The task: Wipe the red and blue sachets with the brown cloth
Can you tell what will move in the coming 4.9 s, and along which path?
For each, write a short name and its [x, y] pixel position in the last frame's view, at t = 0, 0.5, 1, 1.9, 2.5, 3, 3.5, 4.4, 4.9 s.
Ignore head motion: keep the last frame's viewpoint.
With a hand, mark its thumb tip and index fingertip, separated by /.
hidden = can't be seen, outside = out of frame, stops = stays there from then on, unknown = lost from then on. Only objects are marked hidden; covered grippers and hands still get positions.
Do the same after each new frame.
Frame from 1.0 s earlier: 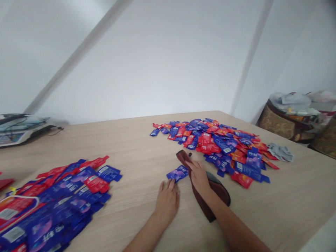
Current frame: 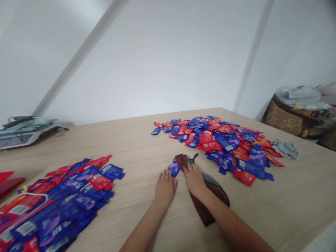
brown cloth: [204, 193] [204, 189] [202, 189] [194, 200] [199, 193] [202, 185] [202, 187] [201, 181] [202, 184]
blue sachet: [174, 167] [177, 164] [176, 174] [177, 173] [174, 175] [175, 167] [110, 173] [112, 176] [112, 176]
red sachet: hidden hidden hidden hidden hidden hidden hidden [189, 138] [177, 163]
left hand: [175, 181]/[171, 173] [172, 170]/[174, 169] [167, 173]/[171, 179] [170, 177]/[171, 180] [169, 176]/[171, 178] [180, 183]/[180, 171] [131, 175]/[114, 172] [190, 152]/[189, 146] [169, 167]/[169, 168]
right hand: [187, 174]/[182, 167] [194, 168]/[189, 158] [190, 169]/[184, 162] [180, 179]/[170, 171] [185, 176]/[176, 169] [195, 167]/[189, 159] [195, 166]/[189, 159] [198, 162]/[195, 155] [198, 164]/[193, 154]

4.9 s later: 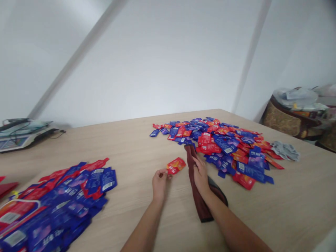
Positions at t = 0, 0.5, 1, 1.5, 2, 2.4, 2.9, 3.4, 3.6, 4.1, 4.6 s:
brown cloth: [201, 188] [203, 190] [200, 190] [202, 188] [201, 189] [196, 196] [200, 189] [204, 183] stops
red sachet: [176, 166] [177, 174] [176, 177] [177, 170] [174, 174] [173, 178] [133, 172] [121, 180] stops
left hand: [168, 170]/[167, 171] [172, 179]/[167, 175] [171, 181]/[171, 176] [170, 175]/[174, 179] [168, 176]/[171, 178] [171, 179]/[174, 181] [139, 175]/[139, 174] [190, 162]/[191, 157] [194, 158]/[196, 150] [191, 165]/[191, 158] [193, 162]/[193, 155]
right hand: [196, 167]/[192, 157] [194, 170]/[186, 164] [188, 173]/[181, 167] [195, 169]/[189, 158] [191, 171]/[184, 163] [182, 179]/[173, 172] [192, 170]/[186, 163] [205, 163]/[203, 155] stops

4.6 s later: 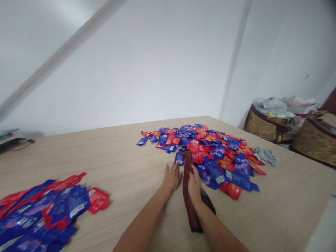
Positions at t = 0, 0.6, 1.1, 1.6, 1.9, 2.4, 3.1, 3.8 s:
brown cloth: [192, 196] [189, 201] [190, 202] [179, 217] [189, 202] [189, 205] [191, 203] [190, 201]
blue sachet: [180, 158] [159, 192] [163, 183] [163, 182] [160, 187] [161, 189] [161, 189] [156, 184]
left hand: [182, 173]/[182, 165] [154, 215]/[158, 201] [160, 193]/[160, 185] [155, 188]/[158, 190] [155, 190]/[158, 193] [157, 190]/[158, 194] [155, 189]/[156, 192] [150, 188]/[152, 189]
right hand: [192, 173]/[190, 165] [177, 185]/[170, 178] [178, 182]/[173, 175] [165, 196]/[156, 185] [179, 182]/[172, 173] [178, 187]/[171, 178] [181, 182]/[175, 175] [184, 178]/[179, 170]

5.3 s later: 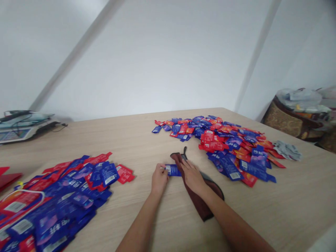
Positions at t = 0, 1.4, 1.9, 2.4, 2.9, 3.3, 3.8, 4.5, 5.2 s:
brown cloth: [198, 189] [201, 188] [202, 183] [202, 184] [204, 182] [203, 183] [199, 186] [201, 183] [197, 188]
blue sachet: hidden [183, 137] [183, 137] [181, 141] [182, 155] [182, 157] [176, 174] [177, 171] [173, 177]
right hand: [187, 175]/[179, 164] [191, 170]/[184, 162] [194, 165]/[188, 158] [195, 164]/[190, 157] [200, 163]/[198, 154] [200, 162]/[197, 154] [188, 173]/[178, 166] [190, 169]/[184, 162] [185, 175]/[179, 164]

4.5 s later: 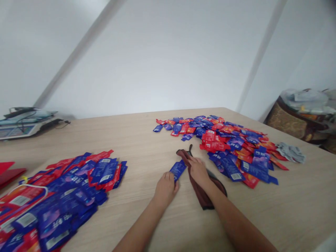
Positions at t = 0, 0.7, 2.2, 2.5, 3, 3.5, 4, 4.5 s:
brown cloth: [202, 182] [197, 187] [192, 202] [199, 188] [201, 186] [197, 191] [198, 187] [198, 188]
blue sachet: [177, 170] [174, 175] [175, 177] [174, 176] [169, 174] [172, 176] [163, 168] [120, 164]
left hand: [175, 182]/[175, 176] [164, 172]/[167, 178] [166, 174]/[167, 182] [164, 172]/[167, 178] [169, 178]/[167, 172] [172, 182]/[169, 167] [168, 178]/[166, 166] [141, 165]/[133, 165]
right hand: [191, 168]/[184, 161] [185, 173]/[180, 163] [181, 181]/[172, 169] [188, 171]/[181, 163] [196, 164]/[193, 156] [184, 174]/[176, 169] [190, 168]/[185, 162] [189, 168]/[184, 162]

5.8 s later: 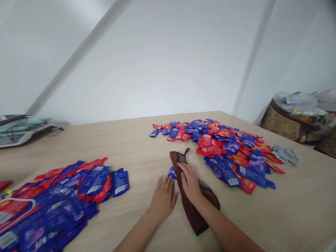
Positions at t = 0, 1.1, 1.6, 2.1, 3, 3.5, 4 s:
brown cloth: [193, 196] [201, 189] [201, 192] [182, 206] [195, 192] stops
blue sachet: [173, 173] [180, 174] [177, 176] [176, 176] [170, 182] stops
left hand: [177, 192]/[176, 180] [181, 192]/[178, 182] [175, 184]/[172, 176] [164, 179]/[168, 185] [161, 178]/[164, 188] stops
right hand: [183, 176]/[177, 166] [192, 173]/[185, 166] [190, 173]/[184, 165] [173, 190]/[165, 178] [185, 176]/[177, 168] [186, 177]/[176, 170] [184, 177]/[175, 171]

